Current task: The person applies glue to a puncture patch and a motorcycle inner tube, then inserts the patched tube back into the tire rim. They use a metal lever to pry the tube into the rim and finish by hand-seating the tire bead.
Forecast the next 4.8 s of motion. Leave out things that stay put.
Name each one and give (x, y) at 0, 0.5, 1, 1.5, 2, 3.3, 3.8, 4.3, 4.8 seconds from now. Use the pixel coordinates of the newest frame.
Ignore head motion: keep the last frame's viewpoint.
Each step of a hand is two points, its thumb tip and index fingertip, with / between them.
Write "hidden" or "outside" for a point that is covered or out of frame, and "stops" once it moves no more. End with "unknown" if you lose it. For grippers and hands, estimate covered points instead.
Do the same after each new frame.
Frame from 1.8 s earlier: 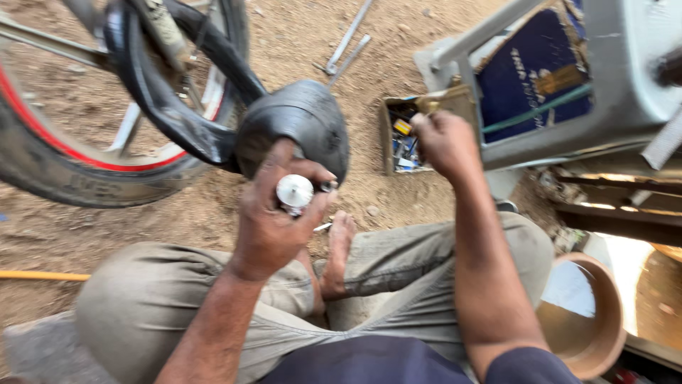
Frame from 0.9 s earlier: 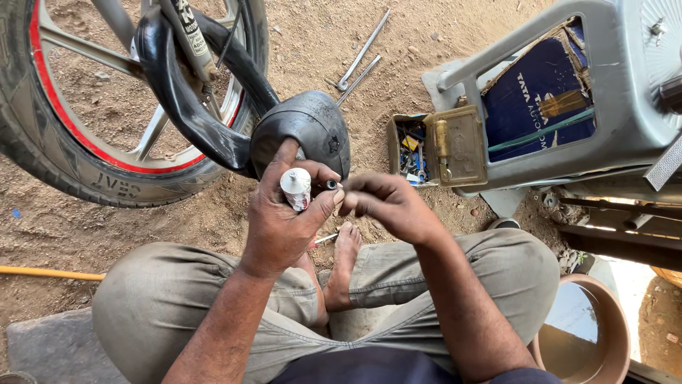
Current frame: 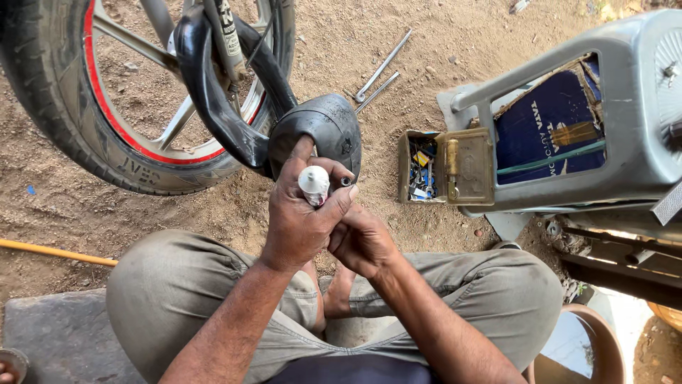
red and white glue tube: (314, 187) (428, 186) (411, 119) (397, 116) (398, 116) (395, 170) (397, 166) (359, 183) (351, 187)
small black glue cap: (346, 181) (332, 177) (321, 169) (324, 170) (324, 171) (343, 185) (341, 186) (316, 163) (325, 155)
black rubber inner tube: (313, 130) (305, 132) (315, 147) (305, 147) (305, 147) (309, 139) (307, 139) (297, 133) (292, 134)
left hand: (349, 192)/(314, 134) (340, 189)/(306, 121) (323, 178)/(314, 134) (329, 179)/(317, 133) (328, 179)/(317, 134) (344, 197)/(311, 134) (342, 196)/(313, 136) (314, 169)/(298, 127) (312, 171)/(294, 131)
right hand: (342, 205)/(326, 200) (463, 186)/(448, 177) (462, 100)/(471, 74) (441, 91)/(449, 67) (443, 92)/(450, 72) (436, 153)/(423, 145) (435, 147)/(428, 136) (395, 192)/(390, 185) (383, 207)/(385, 195)

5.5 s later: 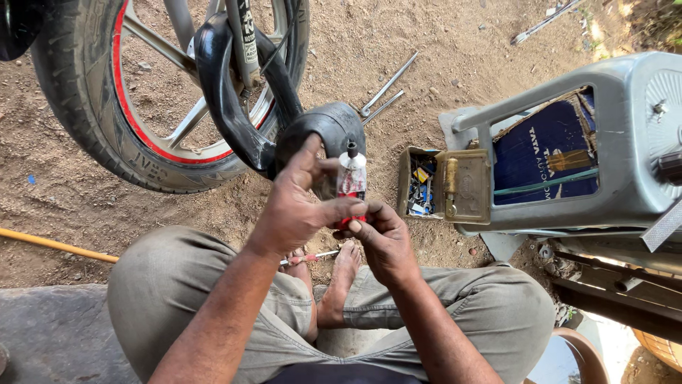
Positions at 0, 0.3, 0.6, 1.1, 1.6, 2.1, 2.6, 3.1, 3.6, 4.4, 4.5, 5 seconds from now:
red and white glue tube: (352, 190) (335, 180) (340, 181) (339, 183) (336, 186) (342, 177) (341, 174) (374, 175) (405, 175) (447, 156) (438, 153) (409, 158)
small black glue cap: (353, 148) (340, 168) (352, 172) (346, 174) hidden hidden hidden hidden hidden (382, 141) (376, 138) hidden
black rubber inner tube: (321, 131) (325, 138) (322, 140) (318, 141) (317, 141) (329, 140) (331, 138) (330, 139) (330, 139) (325, 158) stops
left hand: (357, 205)/(336, 136) (352, 191)/(332, 135) (358, 191)/(331, 140) (358, 192)/(332, 144) (357, 188)/(334, 136) (350, 197)/(333, 146) (353, 192)/(335, 145) (350, 194)/(334, 149) (352, 175)/(339, 133) (309, 155)/(321, 151) (309, 156)/(322, 149) (332, 167)/(338, 149)
right hand: (358, 223)/(355, 210) (353, 220)/(352, 207) (360, 186)/(369, 160) (350, 182)/(344, 166) (350, 192)/(340, 182) (333, 192)/(361, 179) (336, 186)/(367, 185) (327, 183)/(361, 184) (450, 145)/(449, 147) (401, 168)/(413, 132) (408, 158)/(407, 131) (375, 157)/(375, 150)

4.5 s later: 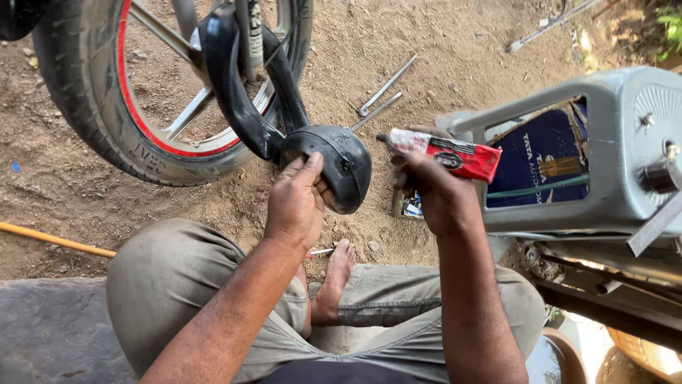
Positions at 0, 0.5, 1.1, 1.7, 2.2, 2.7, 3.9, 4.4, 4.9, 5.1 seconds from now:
red and white glue tube: (443, 154) (414, 159) (417, 151) (402, 149) (404, 147) (404, 148) (399, 147) (406, 150) (400, 142) (411, 140)
left hand: (313, 154)/(325, 148) (336, 166)/(343, 148) (343, 172)/(351, 153) (339, 176)/(344, 154) stops
right hand: (413, 158)/(411, 132) (380, 156)/(380, 150) (378, 152)/(377, 149) (372, 152)/(371, 147) (373, 148)/(370, 148) (374, 149)/(372, 145) (365, 153)/(366, 150) (369, 148)/(367, 143) stops

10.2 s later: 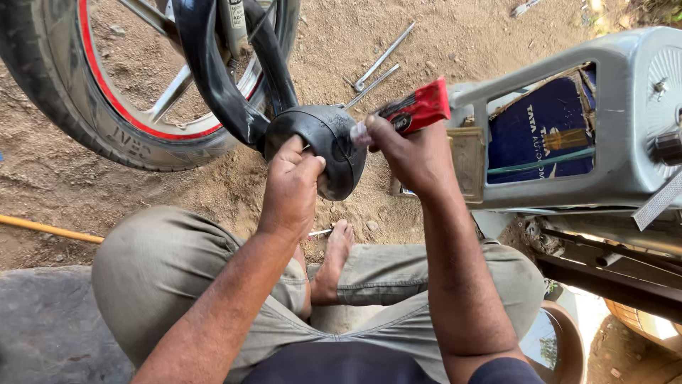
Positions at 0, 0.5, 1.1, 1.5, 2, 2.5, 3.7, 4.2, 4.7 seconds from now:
red and white glue tube: (404, 114) (399, 118) (399, 118) (395, 122) (458, 107) (425, 163) stops
black rubber inner tube: (318, 138) (316, 140) (317, 139) (311, 137) (314, 142) (289, 153) (298, 152) (316, 146) (333, 141)
small round blue-backed puncture patch: hidden hidden hidden hidden hidden hidden (411, 134) (381, 132) (424, 108)
left hand: (323, 159)/(333, 135) (323, 161)/(334, 134) (320, 159)/(330, 133) (315, 155)/(323, 128) (317, 154)/(323, 132) (309, 160)/(318, 134) (296, 144)/(307, 126) (341, 180)/(342, 140) (116, 236)/(82, 213)
right hand: (368, 128)/(368, 134) (361, 133)/(364, 140) (365, 123)/(366, 127) (361, 134)/(362, 142) (451, 99)/(443, 103) (453, 137)/(460, 137) (410, 132)/(412, 132) (390, 134)/(385, 114) (432, 114)/(430, 99)

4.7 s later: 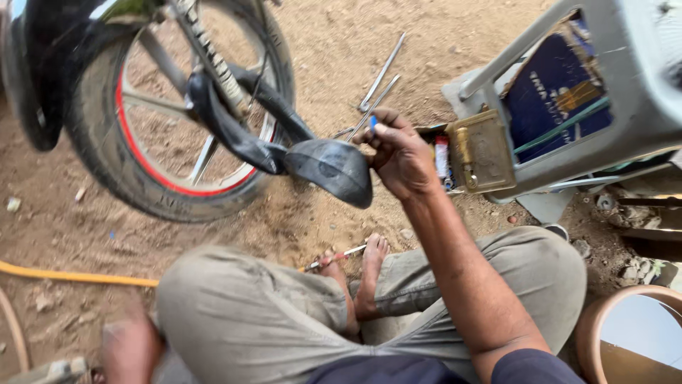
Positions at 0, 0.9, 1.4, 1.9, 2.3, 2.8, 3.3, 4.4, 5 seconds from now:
black rubber inner tube: (328, 167) (328, 167) (306, 192) (295, 183) stops
small round blue-backed puncture patch: (373, 123) (352, 136) (362, 193) (341, 219) (336, 217) (333, 222) (330, 225) (331, 227) (326, 231)
left hand: (156, 297)/(129, 285) (293, 234)/(307, 228) (314, 236)/(318, 219) (314, 230)/(304, 199) (308, 230)/(304, 203) (317, 231)/(304, 198) (321, 232)/(305, 200) (321, 235)/(308, 203) (320, 237)/(311, 208)
right hand: (381, 125)/(377, 113) (360, 144)/(357, 128) (368, 191)/(364, 180) (350, 215)/(345, 203) (343, 217)/(335, 204) (342, 220)/(335, 209) (340, 221)/(333, 212) (335, 227)/(331, 216) (334, 225)/(332, 222)

